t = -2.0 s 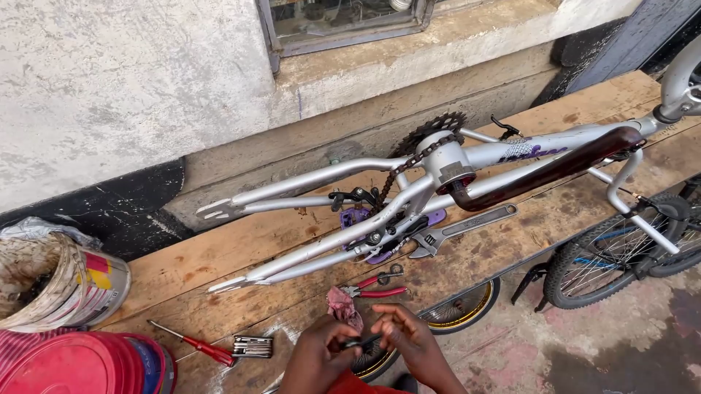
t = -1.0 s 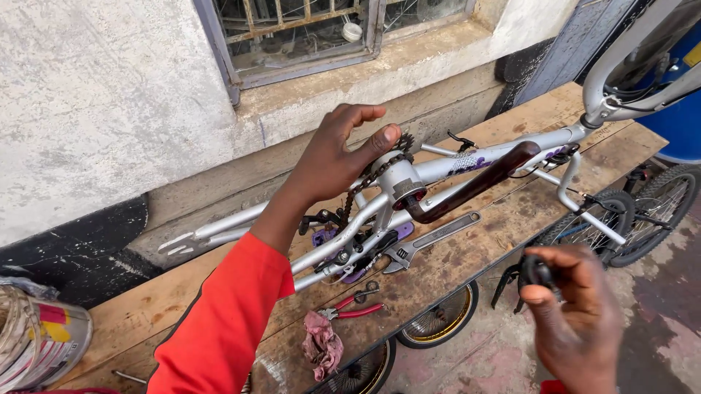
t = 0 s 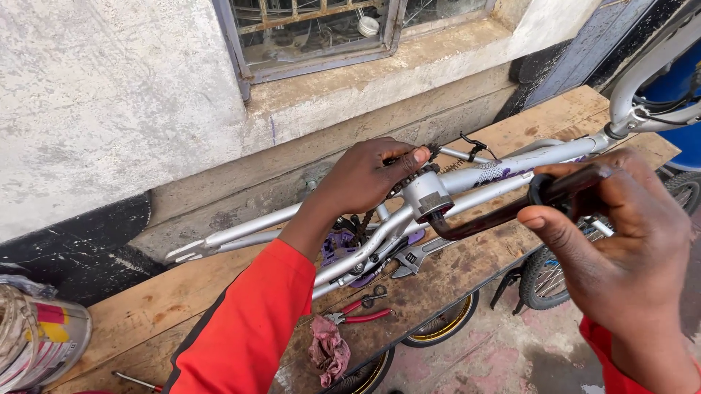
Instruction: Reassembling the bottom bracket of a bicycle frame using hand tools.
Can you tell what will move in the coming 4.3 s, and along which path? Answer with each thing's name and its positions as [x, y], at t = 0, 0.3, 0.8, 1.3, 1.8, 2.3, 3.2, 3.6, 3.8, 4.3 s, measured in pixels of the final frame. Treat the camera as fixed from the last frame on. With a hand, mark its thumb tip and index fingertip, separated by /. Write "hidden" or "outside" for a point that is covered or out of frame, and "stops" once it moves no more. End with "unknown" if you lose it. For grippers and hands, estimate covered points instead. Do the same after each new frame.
black threaded bearing cone ring: [548, 195] [470, 227] [440, 226] [440, 224] stops
dark red crank with chainring: [506, 213] [515, 209] [512, 204] stops
right hand: [524, 209]/[551, 174] [449, 235]/[478, 240] [435, 242]/[449, 238] [423, 230]/[453, 221] [427, 230]/[454, 220] [425, 236]/[469, 223] [438, 230]/[459, 226] [427, 230]/[468, 226] [425, 230]/[453, 228] [416, 229]/[456, 216]

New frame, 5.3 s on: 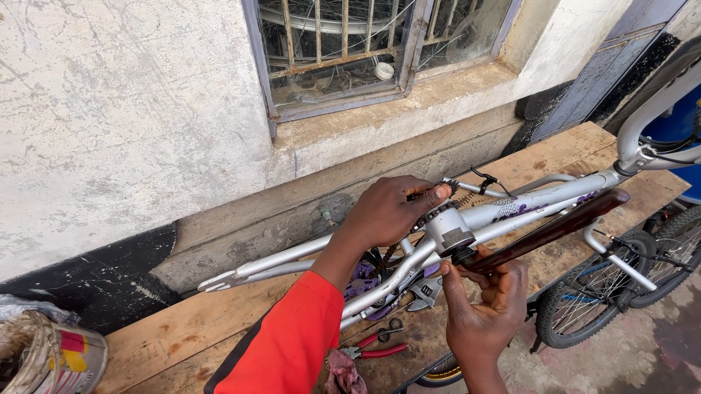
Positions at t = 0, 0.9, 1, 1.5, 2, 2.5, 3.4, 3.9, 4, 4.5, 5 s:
right hand: [446, 263]/[478, 255] [442, 262]/[468, 268] [449, 263]/[462, 275] [451, 261]/[467, 260] [437, 265]/[480, 252] [440, 261]/[464, 265] [447, 264]/[487, 261] [452, 267]/[481, 261] [450, 263]/[474, 273] [442, 260]/[474, 258] [449, 260]/[473, 257]

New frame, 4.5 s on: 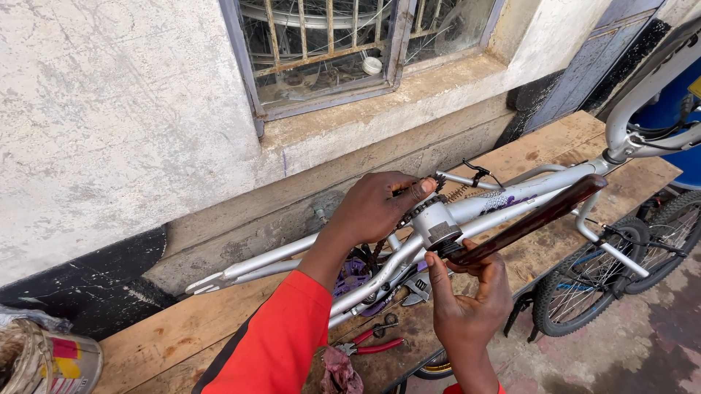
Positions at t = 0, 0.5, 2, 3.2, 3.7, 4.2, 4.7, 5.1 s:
right hand: [429, 255]/[461, 251] [436, 254]/[461, 250] [432, 260]/[469, 245] [432, 259]/[466, 249] [438, 254]/[465, 247] [438, 259]/[467, 252] [422, 262]/[477, 243] [433, 261]/[472, 254]

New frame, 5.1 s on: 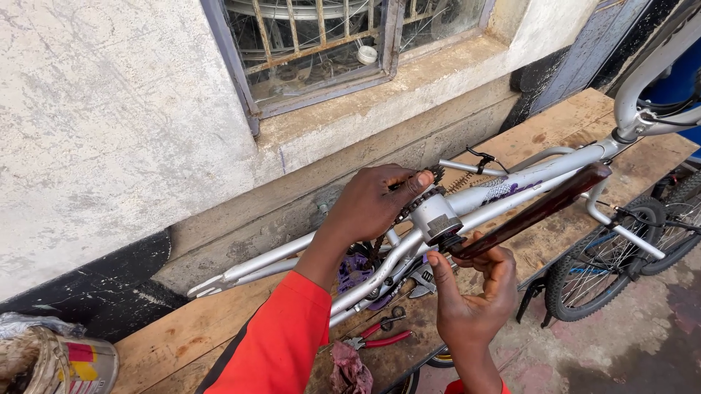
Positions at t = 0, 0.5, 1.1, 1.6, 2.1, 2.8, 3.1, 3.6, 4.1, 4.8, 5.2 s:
right hand: [432, 255]/[471, 246] [439, 251]/[465, 243] [435, 252]/[465, 245] [437, 252]/[461, 246] [427, 255]/[473, 245] [442, 250]/[463, 242] [446, 251]/[463, 248] [437, 252]/[461, 241] [440, 258]/[482, 247] [441, 251]/[462, 244] [433, 252]/[473, 249]

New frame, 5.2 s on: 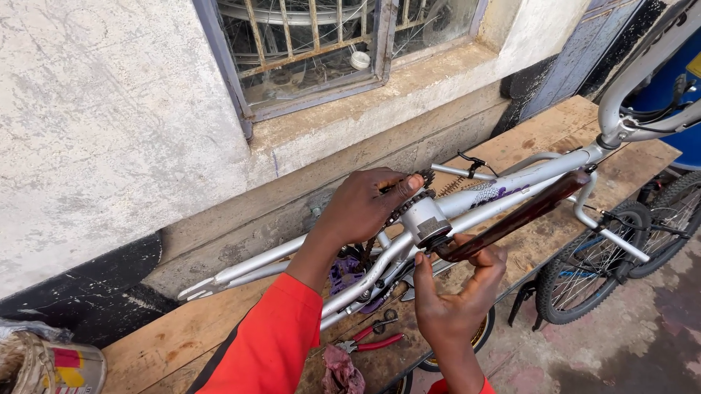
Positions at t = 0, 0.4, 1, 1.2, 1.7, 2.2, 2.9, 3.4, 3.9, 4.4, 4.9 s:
right hand: [423, 254]/[462, 250] [428, 252]/[454, 252] [427, 250]/[453, 239] [430, 258]/[463, 243] [422, 256]/[466, 248] [426, 250]/[455, 238] [424, 252]/[452, 239] [420, 257]/[460, 245] [427, 249]/[446, 247] [425, 250]/[451, 242] [422, 258]/[464, 243]

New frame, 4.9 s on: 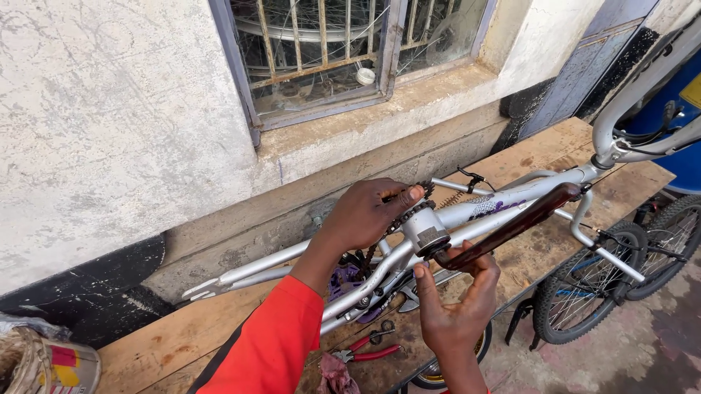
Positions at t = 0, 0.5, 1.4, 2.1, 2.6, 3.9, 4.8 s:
black threaded bearing cone ring: [436, 248] [436, 250] [434, 249] [433, 253] [431, 251] [434, 252] [429, 262]
dark red crank with chainring: [502, 234] [500, 234] [500, 235] [508, 235] [503, 235] [506, 234] [457, 272]
left hand: [418, 189]/[417, 198] [418, 190]/[416, 197] [418, 191]/[415, 200] [414, 190]/[417, 198] [415, 194]/[416, 199] [417, 194]/[417, 201] [404, 220]/[419, 226]
right hand: [421, 265]/[461, 252] [428, 257]/[451, 251] [422, 259]/[450, 252] [426, 261]/[458, 252] [424, 260]/[449, 252] [424, 263]/[451, 256] outside/[335, 386]

